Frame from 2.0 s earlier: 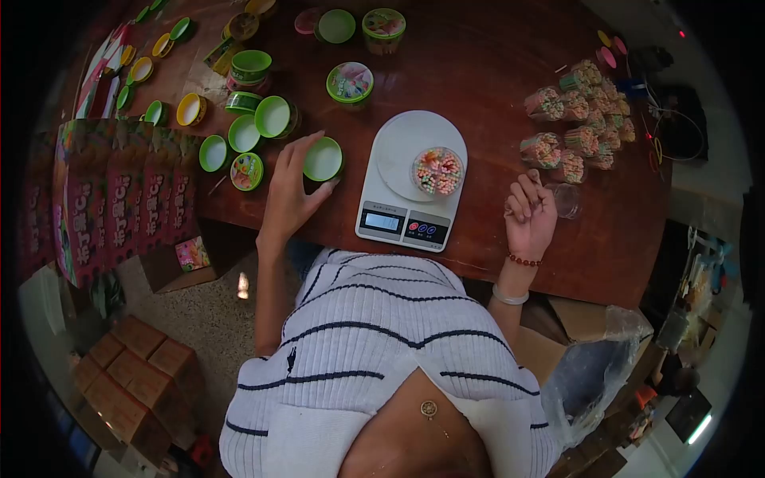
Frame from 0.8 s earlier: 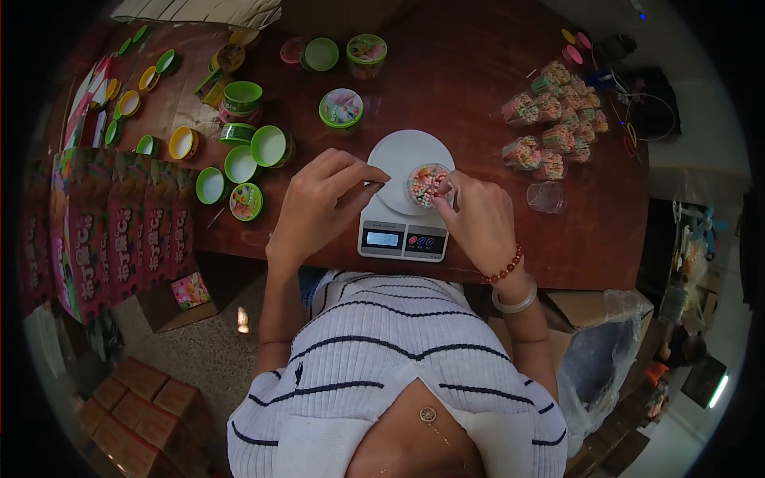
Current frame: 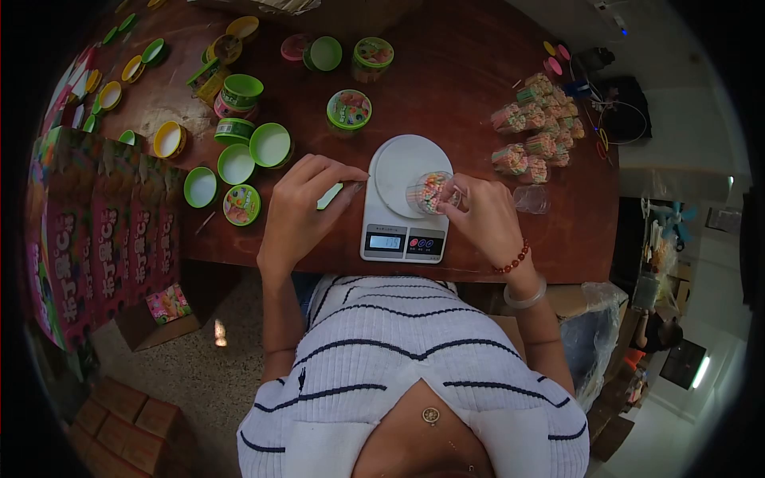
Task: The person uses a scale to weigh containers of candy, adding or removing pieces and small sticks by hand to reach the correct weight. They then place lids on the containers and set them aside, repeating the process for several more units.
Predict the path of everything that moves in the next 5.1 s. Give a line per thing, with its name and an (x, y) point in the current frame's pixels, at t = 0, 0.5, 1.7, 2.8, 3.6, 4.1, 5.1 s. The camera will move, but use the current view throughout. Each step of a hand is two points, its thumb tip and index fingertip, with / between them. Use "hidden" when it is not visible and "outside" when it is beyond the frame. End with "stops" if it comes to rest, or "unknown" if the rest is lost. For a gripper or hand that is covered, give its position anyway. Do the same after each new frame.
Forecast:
clear cup of candy sticks: (432, 194) (433, 194) (432, 194) (450, 181) (484, 192) (412, 86) (387, 90)
green lid with picture label: (327, 194) (327, 194) (321, 186) (453, 163) (496, 179) (423, 82) (386, 82)
clear cup of candy sticks: hidden hidden hidden (576, 118) (576, 118) (583, 122) (428, 175)
left hand: (352, 189)/(359, 175) (347, 189)/(354, 175) (321, 213)/(316, 164) (469, 176)/(460, 139) (508, 195)/(505, 155) (435, 101)/(436, 71) (234, 45)/(228, 27)
right hand: (444, 204)/(447, 197) (452, 206)/(447, 200) (491, 210)/(491, 212) (467, 189)/(471, 151) (523, 188)/(493, 160) (571, 116)/(585, 105) (454, 199)/(474, 143)

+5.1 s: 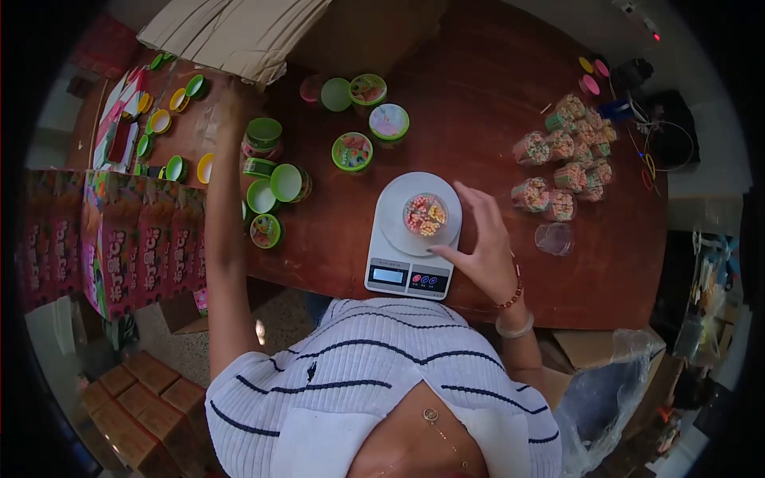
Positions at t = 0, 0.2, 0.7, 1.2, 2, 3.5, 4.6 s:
yellow lid with picture label: (246, 101) (244, 104) (331, 225) (333, 220) (331, 221) (329, 219) (352, 207)
few pink candy sticks: (501, 242) (501, 242) (490, 236) (502, 229) (442, 206) hidden hidden
left hand: (262, 86)/(254, 70) (254, 112)/(241, 85) (334, 241)/(342, 202) (337, 236)/(343, 196) (337, 237)/(340, 195) (339, 234)/(338, 192) (357, 227)/(357, 177)
right hand: (441, 242)/(459, 186) (508, 250)/(518, 231) (495, 243)/(497, 232) (507, 223)/(507, 214) (448, 213)/(447, 202) (436, 210)/(436, 192) (467, 229)/(490, 194)

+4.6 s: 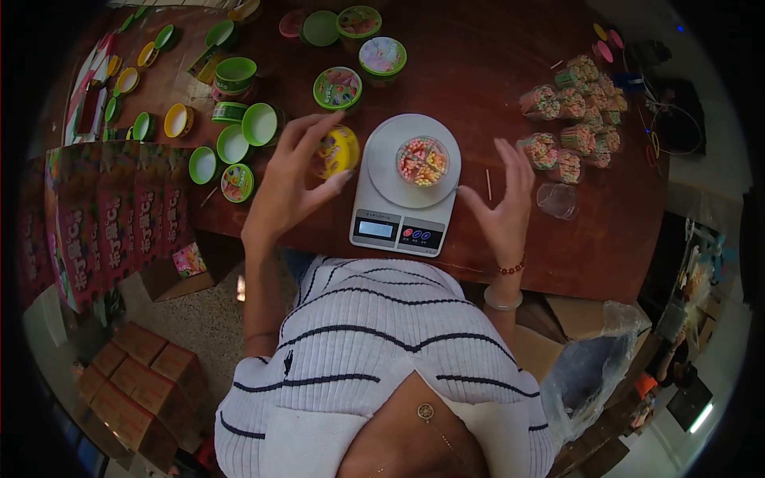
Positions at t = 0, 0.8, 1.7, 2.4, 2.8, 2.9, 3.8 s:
clear cup of candy sticks: (422, 161) (438, 177) (405, 195) (329, 127) stops
yellow lid with picture label: (336, 152) (411, 171) (413, 198) (325, 120) stops
clear cup of candy sticks: hidden (614, 141) (614, 141) (640, 145) (428, 170) (421, 170) (420, 173)
left hand: (342, 174)/(343, 115) (434, 187)/(428, 135) (440, 223)/(457, 175) (198, 58)/(188, 50) (245, 21)/(229, 9) (243, 19)/(229, 5) (220, 158)/(217, 103)
right hand: (469, 181)/(498, 145) (479, 177)/(442, 137) (444, 168)/(427, 181) (646, 149)/(660, 154) (426, 191)/(441, 145) (427, 198)/(448, 145) (499, 186)/(506, 185)

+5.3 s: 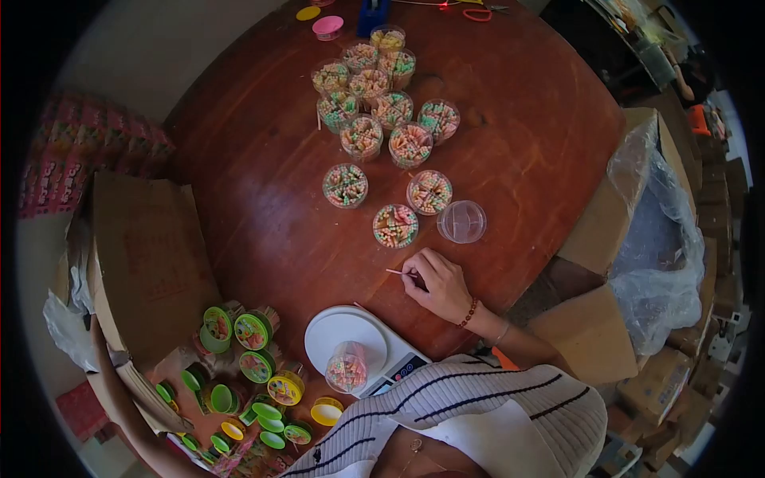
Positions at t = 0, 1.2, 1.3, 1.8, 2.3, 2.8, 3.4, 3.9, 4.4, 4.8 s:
handful of pastel candy sticks: hidden hidden (46, 349) (406, 265) (428, 287) (433, 285) (432, 282) (432, 288) stops
left hand: (99, 338)/(98, 319) (54, 343)/(60, 337) (49, 358)/(53, 344) (418, 275)/(421, 289) (437, 284)/(443, 287) (410, 291)/(410, 291) (318, 408)/(311, 402) (328, 403)/(320, 410) (335, 398)/(323, 396) (340, 398)/(333, 388)
right hand: (409, 275)/(413, 270) (406, 282)/(412, 268) (405, 283)/(409, 266) (418, 256)/(386, 257) (440, 237)/(427, 245) (441, 231)/(438, 240) (437, 226)/(434, 245) (433, 231)/(433, 251) unknown

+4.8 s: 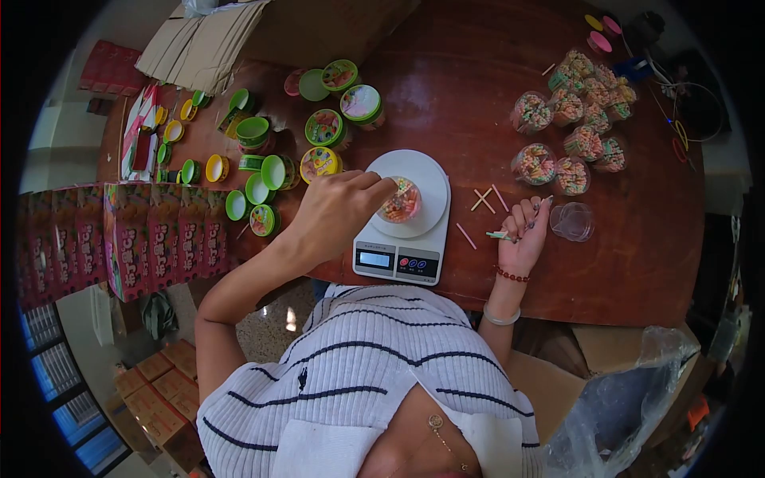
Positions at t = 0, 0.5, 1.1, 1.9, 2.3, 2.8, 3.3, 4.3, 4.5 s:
handful of pastel candy sticks: (504, 233) (505, 236) (526, 297) (501, 240) (505, 237) (505, 230) (504, 233) (493, 238) (461, 215)
left hand: (375, 209)/(383, 194) (407, 208)/(410, 190) (503, 289)/(507, 282) (417, 212)/(422, 192) (477, 251)/(483, 226) (415, 207)/(431, 188) (399, 215)/(405, 197) (369, 190)/(372, 145) (437, 206)/(451, 167)
right hand: (548, 199)/(537, 210) (554, 204)/(542, 215) (602, 304)/(573, 309) (560, 211)/(544, 221) (561, 225)/(530, 228) (543, 191)/(534, 204) (551, 197)/(538, 209) (543, 193)/(525, 208) (463, 189)/(447, 196)

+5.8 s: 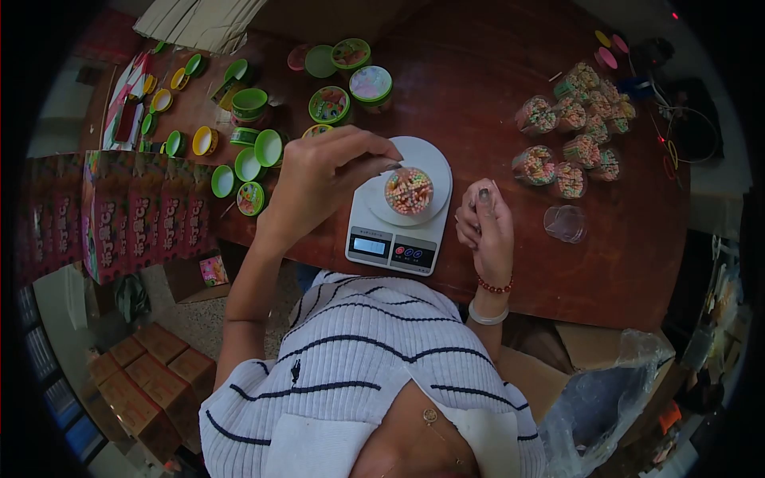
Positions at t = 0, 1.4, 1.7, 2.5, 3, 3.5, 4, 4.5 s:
clear cup of candy sticks: (409, 191) (408, 190) (409, 192) (403, 202) (400, 193) (400, 193) (363, 135) (325, 115)
handful of pastel candy sticks: hidden (440, 215) (434, 215) (421, 214) (485, 244) (502, 229) (513, 227) (551, 201)
pink candy stick: (467, 228) (467, 228) (467, 228) (467, 228) (457, 229) (477, 209) stops
left hand: (388, 161)/(387, 150) (364, 185)/(381, 152) (375, 198)/(390, 169) (422, 218)/(423, 144) (312, 233)/(299, 196) (306, 220)/(284, 182) (374, 153)/(365, 106) (343, 122)/(342, 78)
right hand: (484, 188)/(472, 205) (393, 214)/(422, 168) (389, 214)/(417, 168) (380, 211)/(410, 167) (462, 240)/(472, 237) (484, 213)/(492, 212) (496, 205)/(499, 203) (539, 173)/(569, 168)

